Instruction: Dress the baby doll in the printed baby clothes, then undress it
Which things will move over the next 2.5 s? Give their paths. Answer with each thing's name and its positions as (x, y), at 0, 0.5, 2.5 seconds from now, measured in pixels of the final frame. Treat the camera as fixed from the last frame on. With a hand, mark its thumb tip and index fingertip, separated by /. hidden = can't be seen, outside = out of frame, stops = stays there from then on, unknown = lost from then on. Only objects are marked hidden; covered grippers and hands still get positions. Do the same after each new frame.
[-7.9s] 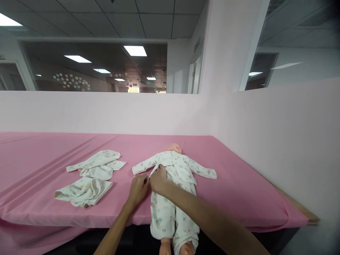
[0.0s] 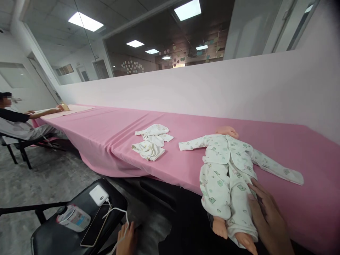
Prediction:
left hand: (133, 234)/(137, 226) (183, 205)/(188, 206) (163, 131)/(163, 134)
right hand: (252, 196)/(249, 185) (252, 195)/(248, 183) (255, 189)/(254, 181)

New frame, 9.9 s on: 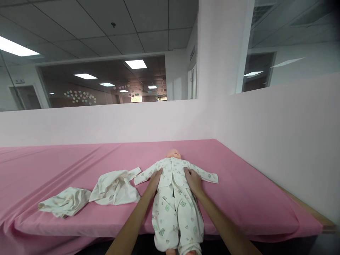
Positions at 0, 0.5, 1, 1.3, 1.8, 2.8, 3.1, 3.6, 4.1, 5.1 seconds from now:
printed baby shirt: (173, 172) (169, 173) (171, 172) (170, 172) (172, 171) (172, 171) (172, 170) (172, 169) (173, 169) (180, 170)
baby doll: (175, 192) (170, 189) (172, 184) stops
left hand: (163, 168)/(165, 171) (159, 170)/(163, 174) (159, 170)/(163, 174) (158, 166)/(158, 162) (170, 159)/(171, 163) (171, 161)/(171, 165) (167, 160)/(167, 164) (168, 165)/(172, 165) unknown
right hand: (186, 168)/(184, 172) (169, 156)/(172, 157) (174, 153)/(176, 156) (173, 153)/(175, 157) (177, 157)/(177, 160) (175, 158)/(175, 161) (181, 161)/(181, 164) (173, 167)/(173, 169) (175, 169)/(175, 169) (214, 163)/(216, 166)

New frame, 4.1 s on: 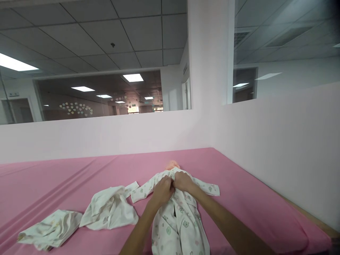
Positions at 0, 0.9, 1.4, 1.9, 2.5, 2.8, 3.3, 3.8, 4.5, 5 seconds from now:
printed baby shirt: (173, 182) (181, 183) (187, 181) (177, 184) (160, 194) (172, 191) (194, 185) (197, 186) (204, 187) (206, 189)
baby doll: (174, 201) (174, 201) (174, 201) (171, 197) (175, 196) (173, 196) (174, 196) (179, 196) (176, 200) (176, 195)
right hand: (175, 183)/(175, 183) (215, 174)/(217, 177) (165, 177)/(165, 173) (155, 187)/(154, 179) (168, 176)/(164, 168) (164, 177)/(161, 168) (157, 181)/(155, 173) (217, 183)/(220, 187) (237, 178)/(236, 175) (203, 177)/(210, 173)

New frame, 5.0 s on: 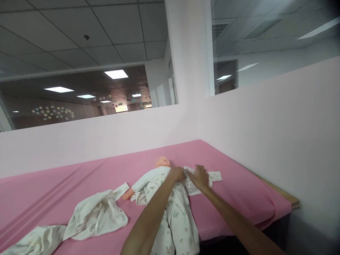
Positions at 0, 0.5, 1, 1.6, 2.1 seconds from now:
left hand: (185, 178)/(183, 175) (192, 178)/(195, 174) (193, 175)/(194, 171) (193, 175)/(192, 169) (193, 175)/(189, 169)
right hand: (190, 170)/(196, 166) (199, 174)/(199, 174) (204, 170)/(202, 170) (207, 169)/(208, 171) (198, 173)/(198, 173)

